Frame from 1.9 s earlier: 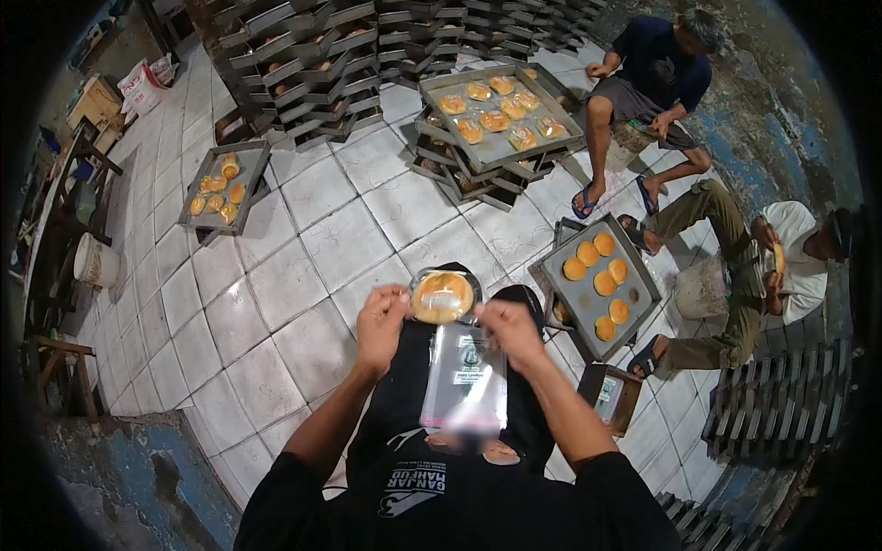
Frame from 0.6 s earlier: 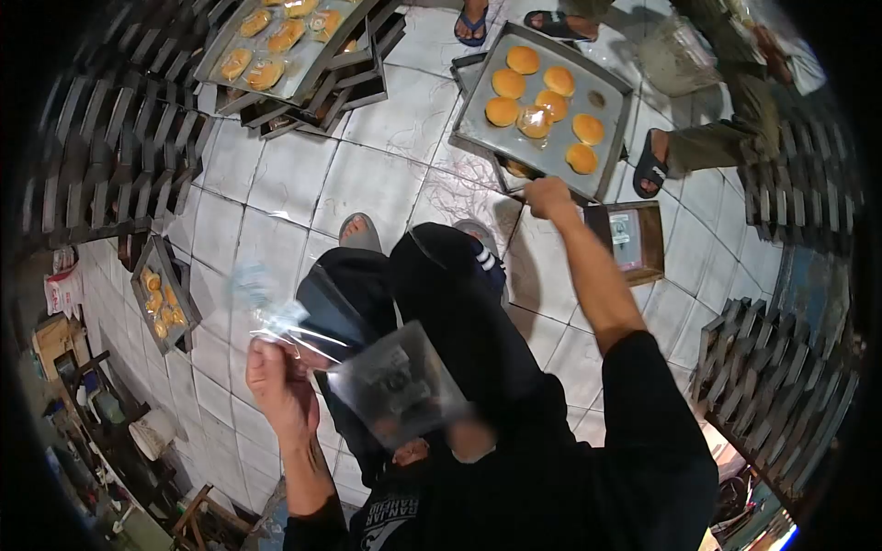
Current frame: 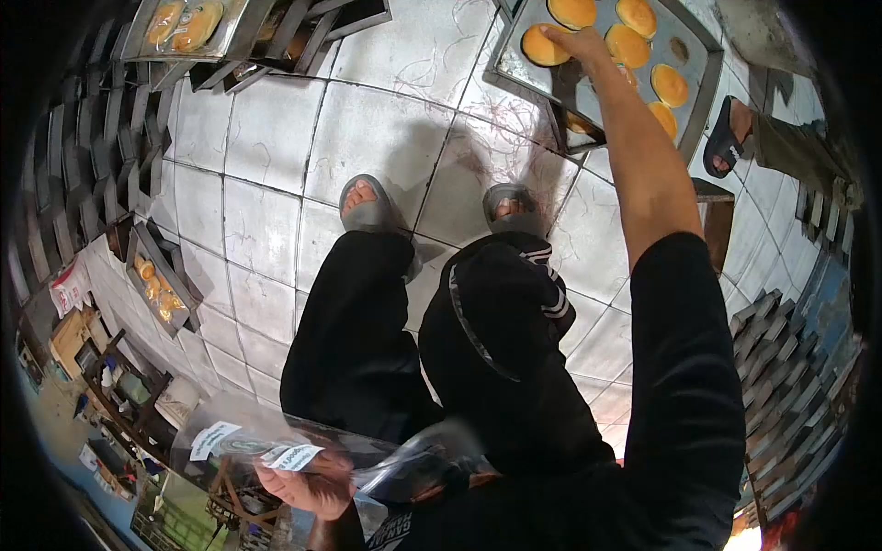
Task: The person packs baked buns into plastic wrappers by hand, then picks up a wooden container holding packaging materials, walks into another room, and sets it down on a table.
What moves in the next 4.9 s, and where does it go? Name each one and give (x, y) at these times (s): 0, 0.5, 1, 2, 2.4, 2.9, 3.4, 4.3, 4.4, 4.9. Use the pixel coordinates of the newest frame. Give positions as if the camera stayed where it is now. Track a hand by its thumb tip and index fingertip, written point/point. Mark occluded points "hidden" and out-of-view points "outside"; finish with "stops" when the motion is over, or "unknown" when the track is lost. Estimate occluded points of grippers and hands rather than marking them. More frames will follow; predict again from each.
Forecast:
round golden bun: (544, 44) (544, 103) (387, 399) (310, 281) (378, 283) (401, 227) (369, 159) (546, 53) stops
clear plastic wrapper: (262, 452) (307, 255) (369, 153) (356, 195) (405, 197) (421, 166) (371, 109) (546, 54) stops
clear plastic wrapper: hidden hidden hidden hidden hidden hidden hidden hidden (426, 525) (255, 494)
left hand: (281, 471)/(265, 441) (242, 481)/(264, 475) (289, 539)/(309, 532) (221, 513)/(227, 492) (281, 497)/(275, 466) (267, 543)/(288, 535) (257, 509)/(257, 506) (392, 496)/(388, 506) (402, 497)/(406, 511) (282, 515)/(306, 502)
right hand: (543, 34)/(567, 40) (597, 208)/(552, 126) outside outside outside outside outside (490, 478)/(500, 438) (462, 543)/outside (614, 229)/(613, 217)

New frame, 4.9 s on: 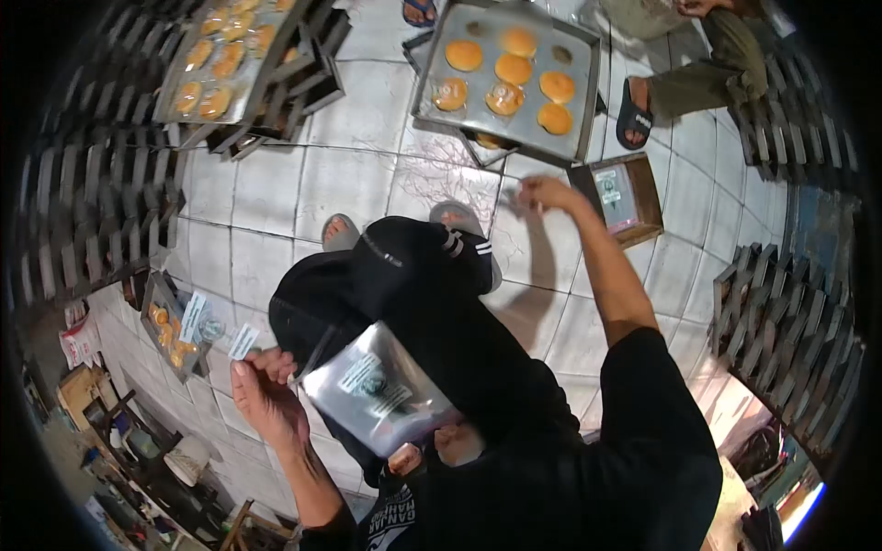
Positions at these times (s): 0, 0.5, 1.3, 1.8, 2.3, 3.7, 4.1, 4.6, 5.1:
round golden bun: (554, 118) (555, 118) (326, 338) (298, 318) (262, 250) (324, 231) (385, 239) (545, 122) (545, 122)
clear plastic wrapper: (223, 331) (216, 348) (310, 213) (303, 209) (304, 195) (336, 206) (391, 229) (545, 122) (545, 122)
left hand: (236, 359)/(257, 354) (256, 322)/(269, 328) (228, 309)/(244, 301) (227, 390)/(235, 369) (189, 380)/(182, 345) (213, 416)/(232, 411) (272, 389)/(284, 396) (352, 418)/(346, 407) (255, 379)/(269, 376)
right hand: (520, 199)/(523, 194) (550, 112)/(572, 118) (328, 425)/(305, 418) (306, 433)/(255, 430) (282, 474)/(248, 461) (231, 376)/(270, 391) (319, 409)/(311, 366) (446, 358)/(441, 315) (536, 195)/(532, 174)

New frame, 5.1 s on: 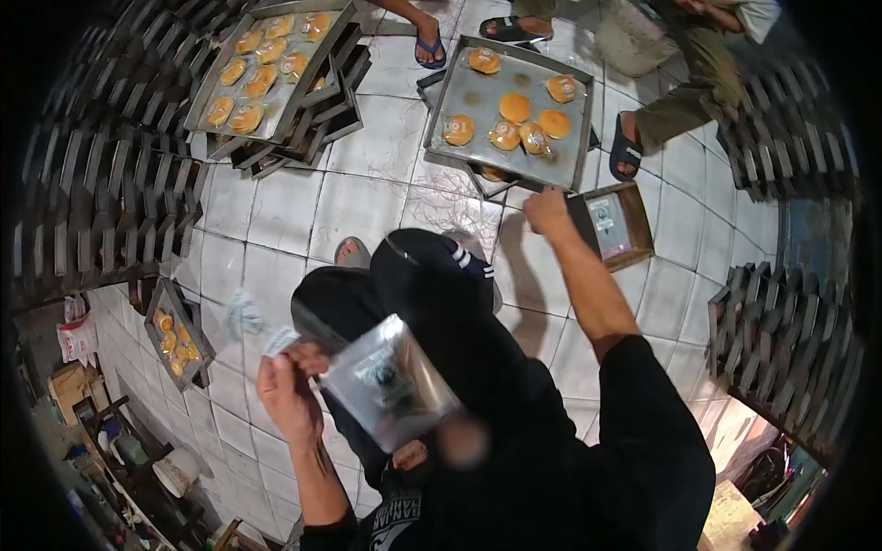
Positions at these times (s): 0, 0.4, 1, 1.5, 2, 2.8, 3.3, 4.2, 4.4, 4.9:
round golden bun: (514, 107) (514, 107) (467, 97) (321, 366) (304, 325) (279, 270) (335, 319) (362, 294) (354, 290) (367, 288)
clear plastic wrapper: (265, 331) (261, 345) (262, 335) (312, 242) (322, 230) (319, 224) (369, 268) (378, 272) (370, 268) (375, 277)
left hand: (280, 350)/(292, 350) (278, 316)/(282, 316) (273, 300)/(286, 303) (245, 300)/(261, 294) (265, 371)/(268, 339) (215, 360)/(232, 314) (244, 387)/(274, 359) (285, 390)/(302, 391) (228, 373)/(245, 373) (276, 374)/(292, 386)
right hand: (533, 218)/(530, 200) (523, 122)/(531, 114) (461, 102)/(473, 92) (348, 391)/(311, 392) (315, 393)/(268, 379) (281, 423)/(264, 422) (290, 434)/(274, 433) (343, 361)/(366, 375) (276, 348)/(314, 353) (336, 379)/(342, 366)

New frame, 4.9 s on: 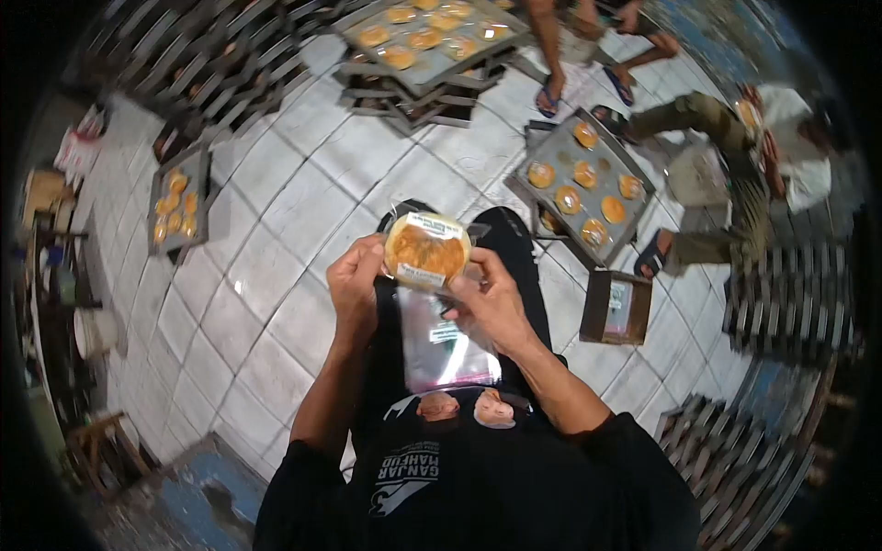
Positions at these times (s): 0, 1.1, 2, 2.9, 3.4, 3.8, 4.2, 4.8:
round golden bun: (427, 249) outside stops
round golden bun: (613, 208) (613, 208) (600, 193) (403, 265) (379, 205) (364, 195) (349, 204) (381, 261)
clear plastic wrapper: (427, 248) (567, 165) (567, 165) (567, 165) (567, 165) (567, 165) hidden hidden
clear plastic wrapper: hidden (429, 197) (421, 178) (401, 206) (386, 196) (368, 192) (350, 216) (388, 253)
left hand: (377, 251)/(386, 270) (424, 226)/(424, 239) (427, 193)/(422, 196) (387, 215)/(423, 213) (356, 214)/(385, 186) (342, 185)/(388, 166) (306, 199)/(355, 173) (349, 218)/(396, 208)
right hand: (451, 278)/(449, 275) (571, 242)/(580, 237) (598, 192)/(602, 196) (438, 292)/(420, 266) (411, 250)/(381, 208) (393, 262)/(383, 237) (414, 300)/(418, 283) (418, 267)/(420, 241)

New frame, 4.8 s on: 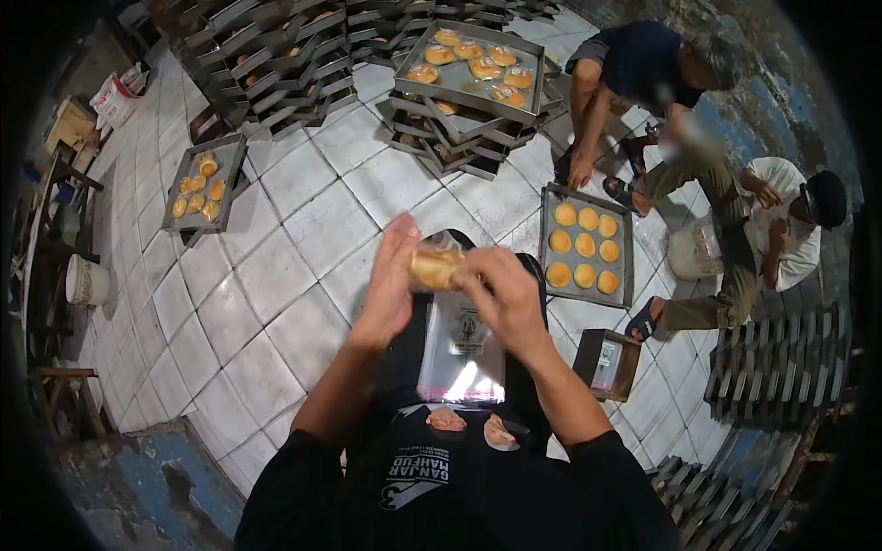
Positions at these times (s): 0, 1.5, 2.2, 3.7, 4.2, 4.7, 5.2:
round golden bun: (437, 266) (436, 267) (464, 252) hidden (479, 81) stops
round golden bun: (558, 274) (558, 274) (558, 274) (552, 281) (565, 242) (484, 271) (432, 241)
clear plastic wrapper: (438, 263) (431, 264) (463, 252) hidden (479, 81) stops
clear plastic wrapper: hidden hidden hidden (314, 287) (380, 232) (463, 224) (425, 216)
left hand: (408, 229)/(448, 229) (407, 218)/(426, 232) (420, 230)/(432, 239) (460, 222)/(455, 224) (474, 204)/(478, 213) (480, 225)/(495, 234) (424, 216)/(442, 202)
right hand: (464, 278)/(470, 257) (490, 238)/(486, 246) (500, 267)/(486, 273) (561, 270)/(566, 282) (588, 236)/(582, 228) (511, 301)/(514, 274) (455, 286)/(448, 241)

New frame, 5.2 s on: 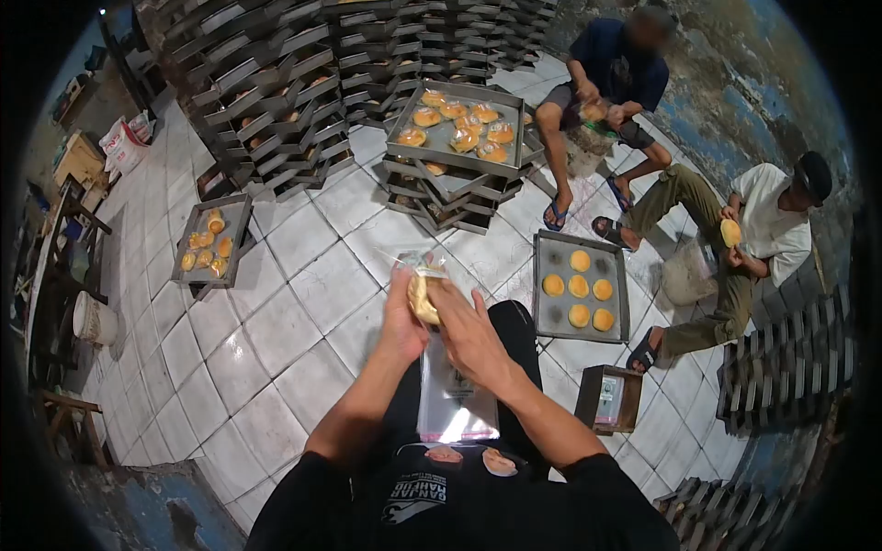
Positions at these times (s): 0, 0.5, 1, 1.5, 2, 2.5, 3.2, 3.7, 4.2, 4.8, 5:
round golden bun: (427, 295) (442, 264) (448, 313) (461, 325) (455, 324) (551, 314) stops
round golden bun: (579, 315) (579, 315) (579, 315) (579, 315) (579, 315) (579, 315) (579, 315) (577, 318) (575, 287) (496, 301) (449, 295)
clear plastic wrapper: (422, 273) (440, 262) (450, 314) (461, 320) (456, 324) (551, 314) stops
clear plastic wrapper: hidden hidden hidden hidden hidden hidden (451, 251) (417, 269) (471, 242) (481, 255) (439, 259)
left hand: (413, 272)/(430, 259) (407, 254)/(445, 252) (404, 284)/(440, 283) (422, 277)/(430, 285) (415, 310)/(416, 321) (439, 368)/(447, 342) (456, 269)/(460, 278) (430, 296)/(422, 287) (473, 256)/(476, 267) (477, 268)/(495, 276) (442, 272)/(460, 271)
right hand: (443, 331)/(434, 292) (448, 307)/(439, 287) (454, 333)/(458, 309) (463, 279)/(469, 287) (471, 329)/(467, 334) (550, 338)/(564, 323) (555, 374)/(558, 372) (580, 308)/(588, 312) (581, 281)/(581, 285) (501, 329)/(506, 296) (454, 331)/(455, 293)

